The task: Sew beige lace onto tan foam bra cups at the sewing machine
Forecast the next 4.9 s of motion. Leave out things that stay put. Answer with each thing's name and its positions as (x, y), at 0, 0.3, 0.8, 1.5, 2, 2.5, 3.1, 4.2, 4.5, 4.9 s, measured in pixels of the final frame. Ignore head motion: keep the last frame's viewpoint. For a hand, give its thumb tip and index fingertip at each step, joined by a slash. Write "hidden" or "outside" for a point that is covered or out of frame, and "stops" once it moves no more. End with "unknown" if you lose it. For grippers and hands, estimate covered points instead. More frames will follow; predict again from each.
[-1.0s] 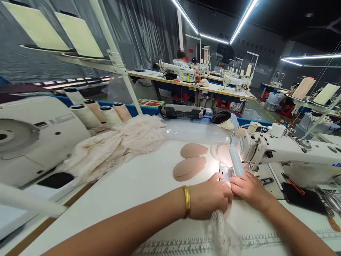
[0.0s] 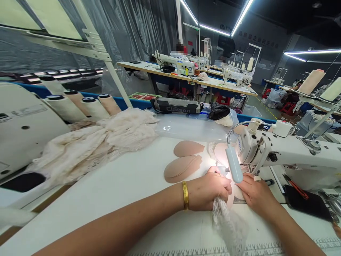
tan foam bra cup with lace attached: (228, 195) (228, 194) (229, 191) (231, 191) (232, 185) (228, 182) (229, 183) (232, 183) (232, 182) (231, 180)
left hand: (222, 205)/(223, 212) (222, 204)/(223, 210) (219, 190)/(221, 196) (221, 184)/(217, 192) (229, 178)/(226, 188) (225, 192)/(227, 185) (221, 195)/(222, 191) (216, 185)/(220, 190) stops
right hand: (246, 186)/(235, 187) (246, 186)/(237, 189) (243, 189)/(236, 193) (244, 191)/(239, 197) (248, 178)/(242, 178) (239, 192)/(233, 181) (245, 186)/(235, 188) (247, 183)/(236, 175) (247, 178)/(242, 178) (247, 178)/(243, 180)

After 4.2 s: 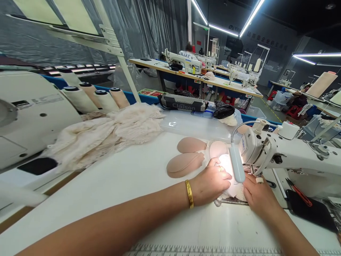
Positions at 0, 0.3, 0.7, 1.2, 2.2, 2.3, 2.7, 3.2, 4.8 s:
tan foam bra cup with lace attached: (233, 183) (234, 182) (232, 179) (227, 171) (225, 161) (222, 171) (220, 164) (219, 160) hidden
left hand: (217, 184)/(221, 189) (219, 184)/(222, 189) (219, 185)/(221, 191) (222, 190)/(222, 195) (210, 158)/(219, 156) (214, 170)/(213, 174) (227, 184)/(226, 187) (231, 185)/(227, 181) unknown
right hand: (248, 185)/(237, 176) (248, 179)/(244, 179) (249, 179)/(244, 181) (247, 191)/(241, 196) (243, 187)/(240, 191) stops

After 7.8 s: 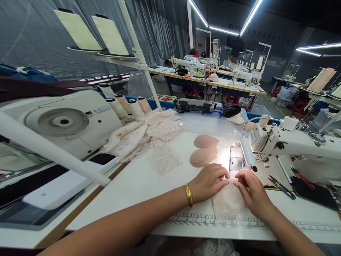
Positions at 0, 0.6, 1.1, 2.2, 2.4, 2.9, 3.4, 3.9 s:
beige lace piece: (229, 199) (220, 209) (217, 198) (224, 196) (226, 167) (217, 164) (219, 163) (221, 161)
tan foam bra cup: (204, 156) (204, 156) (208, 156) (231, 182) (233, 167) (233, 173) stops
left hand: (227, 183)/(228, 181) (228, 189)/(225, 189) (204, 156)/(202, 158) (226, 195)/(227, 185) (221, 175)/(220, 176) (232, 179)/(228, 181) (232, 173)/(229, 180) (238, 180)/(232, 182)
right hand: (238, 182)/(235, 181) (233, 189)/(234, 196) (233, 177)/(233, 178) (240, 189)/(238, 183) (241, 184)/(237, 176) (246, 179)/(238, 179) (249, 178)/(240, 177) (248, 178)/(239, 176)

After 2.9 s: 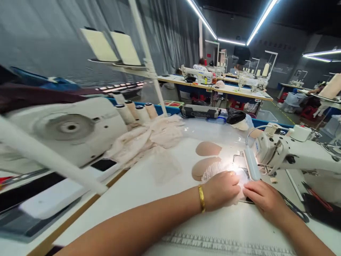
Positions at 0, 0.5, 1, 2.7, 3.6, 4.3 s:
beige lace piece: (220, 175) (222, 174) (223, 172) (229, 157) (225, 193) (228, 195)
tan foam bra cup: (237, 185) (239, 183) (238, 181) (238, 163) (233, 205) (235, 203)
left hand: (236, 192)/(232, 194) (236, 186)/(233, 194) (243, 194)/(236, 196) (243, 177)/(239, 179) (225, 182)/(228, 184) (228, 180)/(230, 182)
right hand: (252, 194)/(242, 193) (256, 194)/(245, 192) (255, 193)/(244, 190) (253, 187)/(249, 187) (242, 222)/(246, 202) (243, 223)/(247, 202)

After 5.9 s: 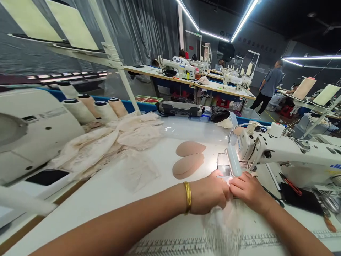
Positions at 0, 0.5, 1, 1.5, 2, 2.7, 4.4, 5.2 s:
beige lace piece: (224, 224) (231, 218) (231, 215) (230, 207) (229, 202) (229, 191) (231, 184) (227, 172)
tan foam bra cup: (229, 196) (232, 195) (233, 193) (233, 185) (231, 179) hidden (236, 186) (229, 176)
left hand: (213, 206)/(216, 220) (215, 200)/(225, 211) (215, 198)/(226, 207) (221, 190)/(219, 196) (210, 186)/(221, 191) (213, 182)/(220, 185) (217, 184)/(226, 189) (217, 177)/(221, 183)
right hand: (236, 187)/(231, 195) (242, 185)/(233, 188) (244, 184)/(235, 185) (245, 182)/(237, 186) (246, 185)/(239, 188) (248, 177)/(242, 176) (244, 180)/(241, 184) (241, 179)/(234, 173)

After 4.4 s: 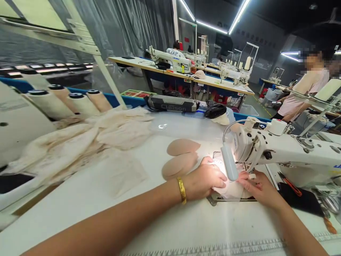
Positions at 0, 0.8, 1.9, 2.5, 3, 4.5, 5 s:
beige lace piece: (226, 185) (223, 172) (227, 179) (221, 168) (216, 162) (201, 161) (201, 161)
beige lace piece: (124, 174) (124, 174) (124, 174) (124, 174) (124, 174) (176, 241) (191, 238)
tan foam bra cup: (232, 188) (225, 176) (230, 183) (225, 172) (222, 168) (215, 167) (215, 167)
left hand: (212, 185)/(221, 190) (212, 177)/(216, 183) (212, 178)/(217, 184) (221, 188)/(218, 188) (224, 184)/(218, 188) (175, 202)/(180, 193) (194, 236)/(184, 223)
right hand: (241, 181)/(237, 185) (238, 179)/(230, 173) (243, 176)/(240, 175) (239, 183)/(236, 184) (236, 184)/(232, 188) (188, 228)/(187, 200) (218, 205)/(215, 199)

